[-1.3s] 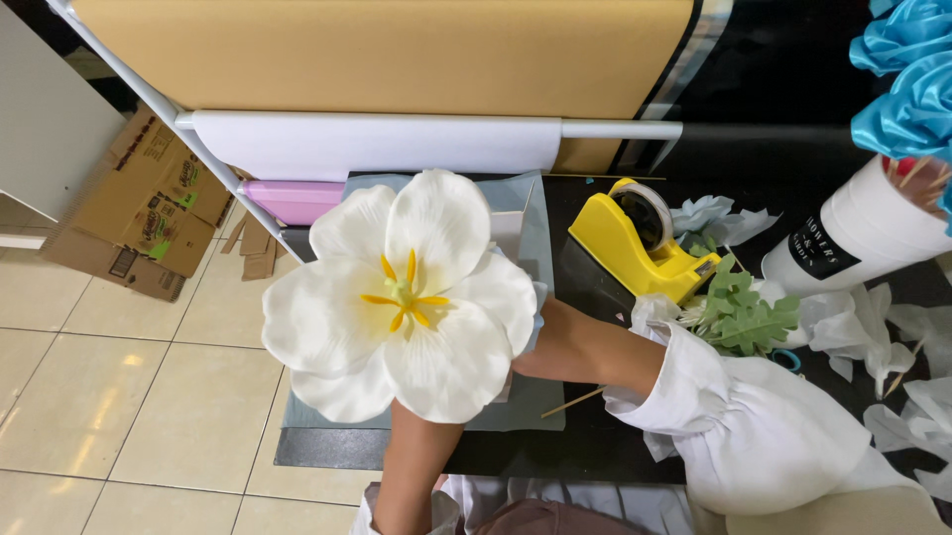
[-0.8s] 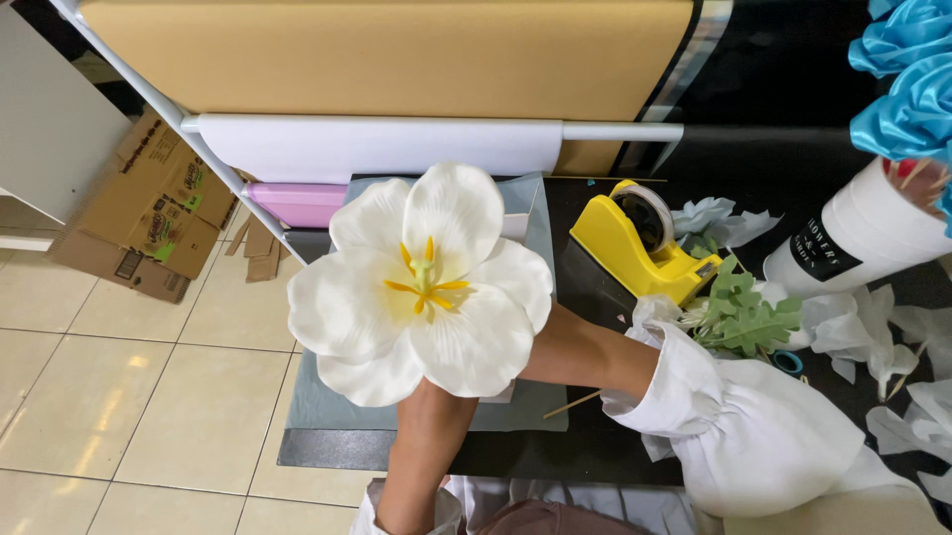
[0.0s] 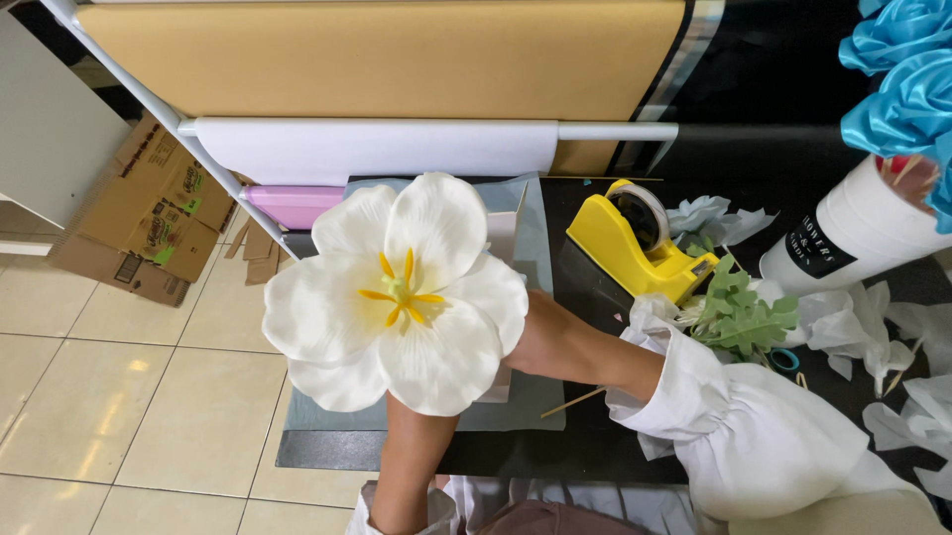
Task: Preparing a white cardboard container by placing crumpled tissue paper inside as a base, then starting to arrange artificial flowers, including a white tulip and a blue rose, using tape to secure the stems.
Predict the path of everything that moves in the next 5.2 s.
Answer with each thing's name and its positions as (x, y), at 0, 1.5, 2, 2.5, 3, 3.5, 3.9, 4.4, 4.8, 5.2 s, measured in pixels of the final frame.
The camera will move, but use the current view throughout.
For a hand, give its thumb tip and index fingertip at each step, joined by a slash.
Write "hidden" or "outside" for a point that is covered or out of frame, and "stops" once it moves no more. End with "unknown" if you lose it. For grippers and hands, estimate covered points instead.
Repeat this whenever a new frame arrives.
white tulip and blue rose bunch: (405, 300) (445, 265) (437, 265) (430, 259) (426, 268) (421, 264) (457, 248) (461, 239) (448, 233) (449, 236)
left hand: (470, 358)/(409, 311) (459, 355)/(440, 319) (457, 355)/(448, 320) (454, 349)/(448, 335) (469, 354)/(461, 337) (464, 343)/(474, 333) (465, 352)/(458, 286) (474, 348)/(447, 276) (481, 345)/(465, 313) (480, 347)/(472, 341)
right hand: (469, 359)/(448, 312) (472, 344)/(465, 298) (471, 340)/(456, 296) (469, 338)/(455, 298) (465, 342)/(447, 273) (484, 332)/(464, 319) (480, 335)/(464, 308) (497, 358)/(477, 315) (592, 404)/(575, 349) (683, 258)/(682, 263)

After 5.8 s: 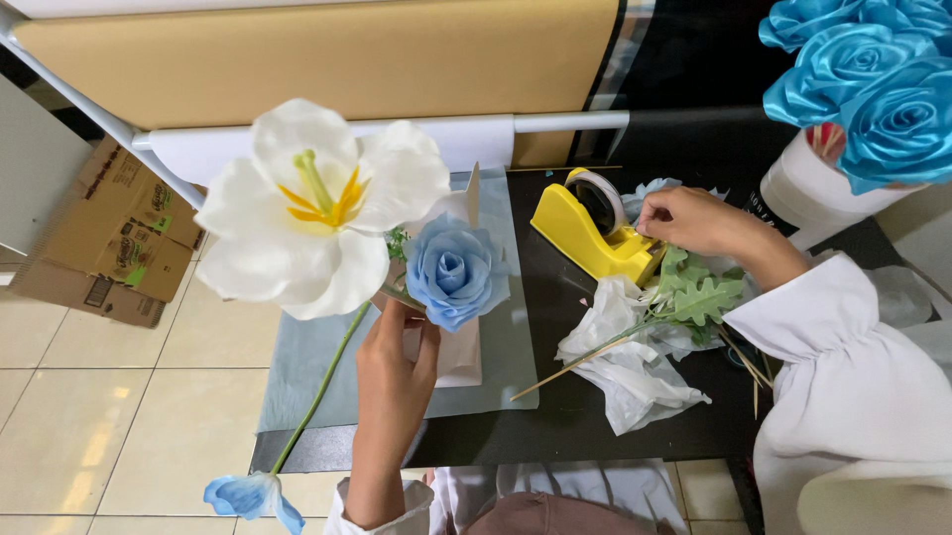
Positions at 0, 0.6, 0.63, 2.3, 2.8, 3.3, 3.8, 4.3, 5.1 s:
white tulip and blue rose bunch: (379, 245) (319, 275) (318, 274) (518, 226) (575, 201) (641, 182) (645, 233) (605, 224) (584, 208)
left hand: (430, 334)/(430, 325) (405, 343)/(395, 357) (406, 341)/(396, 357) (444, 375)/(414, 300) (451, 368)/(431, 292) (494, 369)/(480, 324) (629, 386)/(615, 344) (616, 344)/(623, 334) (618, 331)/(624, 324)
right hand: (642, 236)/(645, 243) (633, 243)/(641, 228) (616, 255)/(615, 233) (432, 334)/(439, 340) (451, 322)/(461, 332) (536, 343)/(557, 357) (610, 402)/(634, 414) (606, 386)/(609, 382) (631, 360)/(613, 344)

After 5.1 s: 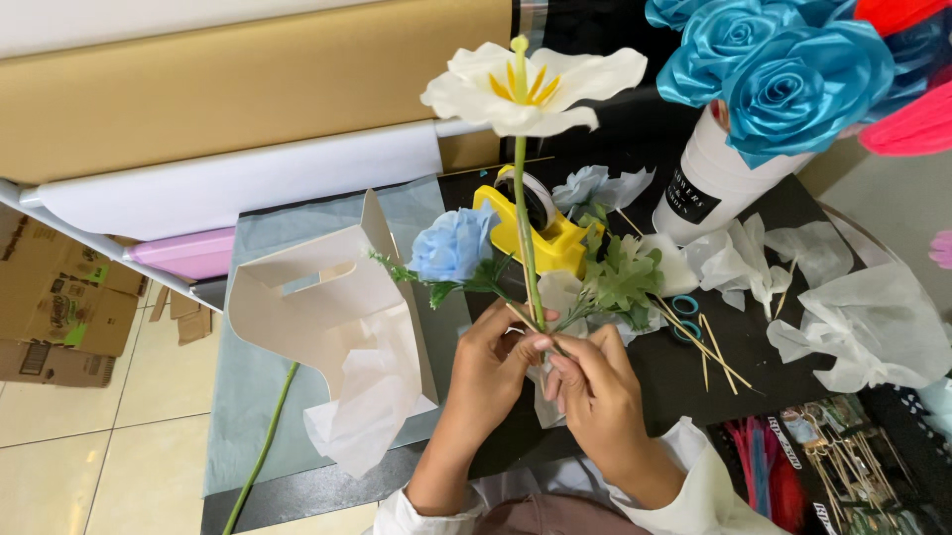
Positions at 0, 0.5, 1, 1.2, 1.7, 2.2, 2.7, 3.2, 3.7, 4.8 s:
white tulip and blue rose bunch: (498, 215) (489, 207) (485, 201) (489, 207) (502, 210) (523, 248) (609, 259) (597, 257) (537, 229) (516, 215)
left hand: (548, 338)/(555, 328) (553, 336)/(549, 332) (550, 338)/(537, 340) (554, 345)/(539, 347) (552, 349)/(539, 348) (549, 360)/(530, 359) (551, 363)/(536, 358) (540, 339)/(521, 332) (509, 312)/(494, 315) (503, 314)/(489, 312)
right hand: (566, 365)/(547, 351) (568, 364)/(571, 374) (554, 368)/(547, 360) (556, 366)/(551, 372) (558, 364)/(550, 361) (557, 376)/(554, 371) (551, 374)/(544, 359) (549, 355)/(567, 322) (631, 245)/(619, 228) (588, 229)/(590, 230)

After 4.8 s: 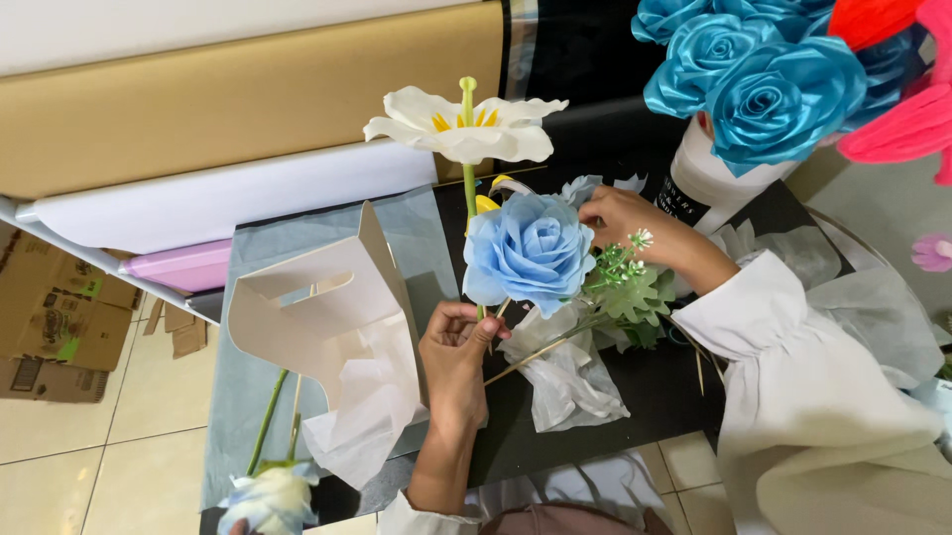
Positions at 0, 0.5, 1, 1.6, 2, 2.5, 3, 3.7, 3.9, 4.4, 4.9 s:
white tulip and blue rose bunch: (509, 226) (516, 228) (513, 227) (513, 221) (510, 222) (509, 221) (509, 221) (504, 217) (504, 215) (495, 211) (494, 208)
right hand: (580, 238)/(583, 240) (579, 241)/(585, 246) (595, 236)/(590, 243) (599, 241)/(595, 246) (589, 254)/(591, 259) (596, 256)/(601, 266) (602, 264)/(601, 258) (597, 266)/(598, 271) (593, 266)/(596, 274) (604, 269)/(600, 273) (612, 288)/(606, 277)

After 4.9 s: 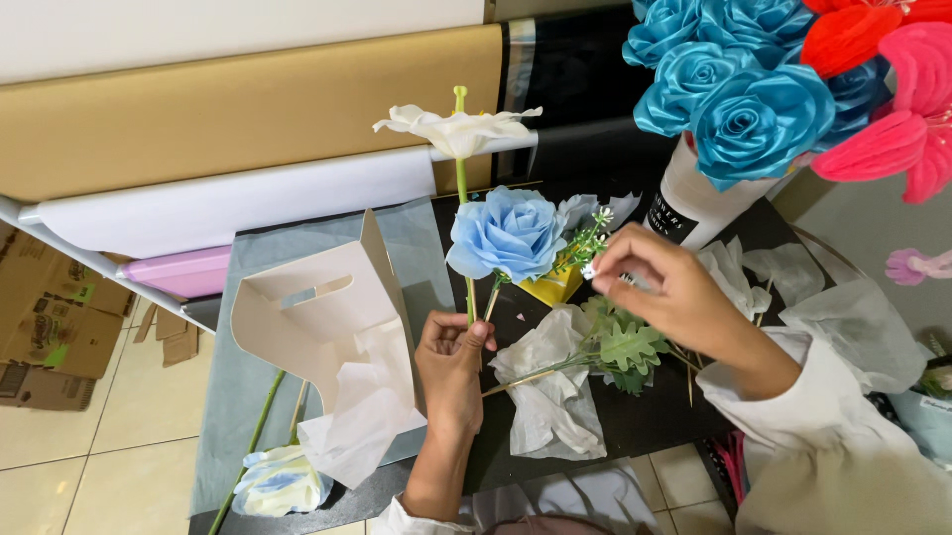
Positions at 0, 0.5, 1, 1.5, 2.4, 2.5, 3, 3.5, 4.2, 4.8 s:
white tulip and blue rose bunch: (491, 218) (494, 220) (458, 218) (462, 209) (525, 193) (530, 192) (531, 205) (522, 216) (549, 215) (531, 187)
piece of clear tape: (591, 273) (514, 337) (501, 328) (494, 333) (497, 320) (497, 319) (496, 325) hidden hidden hidden
left hand: (485, 325)/(474, 328) (484, 330)/(476, 333) (477, 330)/(482, 335) (482, 343)/(492, 356) (492, 342)/(506, 334) (492, 345)/(507, 333) (486, 341)/(503, 339) (489, 344)/(498, 346) (500, 350)/(479, 338) (502, 344)/(492, 354)
right hand: (603, 296)/(597, 285) (521, 351)/(522, 355) (507, 337)/(506, 341) (504, 350)/(503, 348) (498, 336)/(511, 336) (497, 336)/(509, 335) (499, 343)/(499, 337) (518, 345)/(541, 356) (531, 348)/(517, 333) (510, 337)/(505, 334)

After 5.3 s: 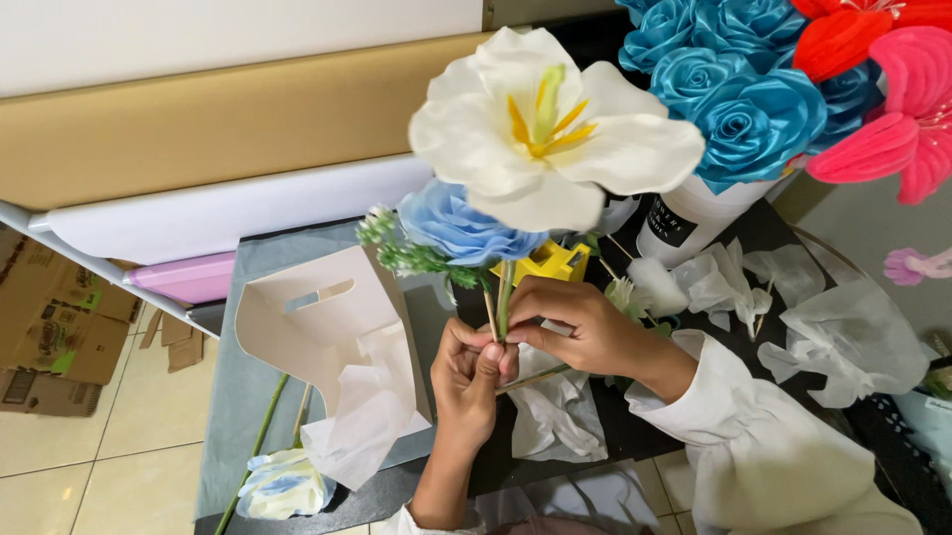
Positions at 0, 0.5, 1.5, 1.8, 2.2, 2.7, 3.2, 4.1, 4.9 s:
white tulip and blue rose bunch: (506, 201) (533, 196) (548, 202) (554, 201) (570, 212) (594, 220) (553, 228) (477, 271) (485, 242)
left hand: (495, 352)/(489, 362) (499, 358)/(492, 370) (498, 362)/(504, 375) (503, 358)/(502, 375) (506, 366)/(507, 380) (511, 354)/(518, 363) (503, 353)/(513, 332) (475, 340)/(472, 339) (514, 357)/(497, 344)
right hand: (511, 345)/(507, 341) (511, 350)/(501, 331) (525, 347)/(499, 332) (520, 355)/(503, 344) (514, 366)/(494, 354) (516, 348)/(498, 337) (507, 348)/(501, 312) (522, 360)/(511, 350) (515, 347)/(502, 336)

